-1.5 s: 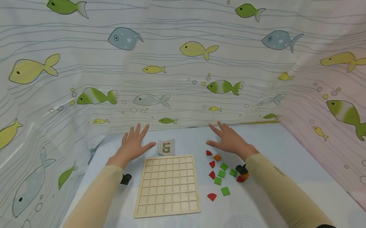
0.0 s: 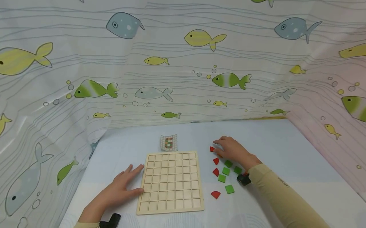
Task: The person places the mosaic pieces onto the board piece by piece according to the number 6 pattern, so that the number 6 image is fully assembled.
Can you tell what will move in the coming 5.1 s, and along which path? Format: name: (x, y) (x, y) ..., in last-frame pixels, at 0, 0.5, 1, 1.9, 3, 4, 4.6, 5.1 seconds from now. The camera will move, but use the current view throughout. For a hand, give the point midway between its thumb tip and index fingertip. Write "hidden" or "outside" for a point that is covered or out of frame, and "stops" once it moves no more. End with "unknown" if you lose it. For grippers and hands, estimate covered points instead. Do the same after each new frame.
red quarter-circle tile: (212, 149) (212, 149) (212, 149) (211, 148) (186, 157) (178, 164) stops
left hand: (139, 178) (140, 185) (139, 185) unknown
right hand: (211, 148) (210, 150) (209, 152) (209, 151) (183, 160) (174, 168) (175, 167) (181, 166)

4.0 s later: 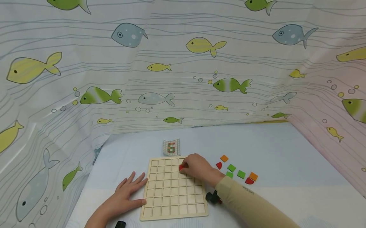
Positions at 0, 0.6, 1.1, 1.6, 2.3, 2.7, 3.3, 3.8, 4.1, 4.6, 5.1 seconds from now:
orange square tile: (253, 177) (253, 177) (253, 177) (253, 177) (253, 177) (253, 177) (253, 176) (255, 177) (256, 176) (256, 173) (246, 169)
right hand: (177, 172) (178, 171) (184, 170) (210, 167) (241, 168) (253, 171) (249, 178) (251, 178) (253, 178) (253, 176) (243, 172)

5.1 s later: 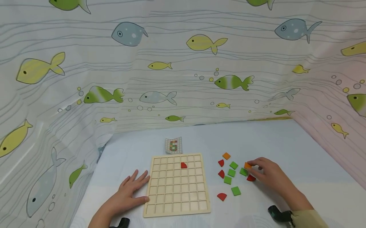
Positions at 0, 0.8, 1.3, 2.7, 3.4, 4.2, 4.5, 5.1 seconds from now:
orange square tile: (248, 167) (209, 159) (190, 160) (176, 167) stops
right hand: (245, 169) (206, 162) (188, 163) (172, 170) (176, 163) (202, 164) (208, 171) (219, 183)

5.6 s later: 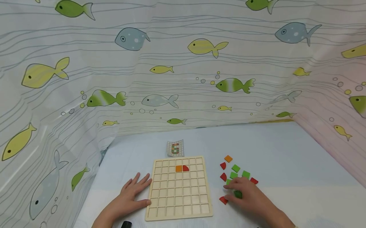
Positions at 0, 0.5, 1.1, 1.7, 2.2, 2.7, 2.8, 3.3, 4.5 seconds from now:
red quarter-circle tile: (224, 199) (224, 199) (223, 198) (212, 184) (194, 169) (182, 167) (180, 167) (172, 169) (171, 170)
right hand: (222, 195) (221, 202) (221, 200) (209, 186) (191, 172) (177, 170) (176, 169) (169, 171) (167, 173)

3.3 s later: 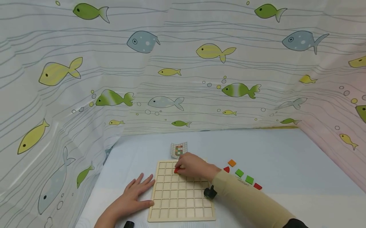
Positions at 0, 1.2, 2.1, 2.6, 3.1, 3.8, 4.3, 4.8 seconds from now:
right hand: (173, 172) (171, 174) (196, 174) (217, 176) (231, 184) (238, 202) stops

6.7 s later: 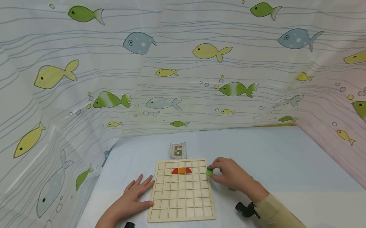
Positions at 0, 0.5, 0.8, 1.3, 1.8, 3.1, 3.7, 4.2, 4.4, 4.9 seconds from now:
green square tile: (209, 172) (197, 171) (189, 172) (179, 176) (176, 178) stops
right hand: (206, 175) (193, 174) (185, 174) (175, 178) (170, 180) (181, 180) (195, 178) (209, 171) (213, 169) (223, 162)

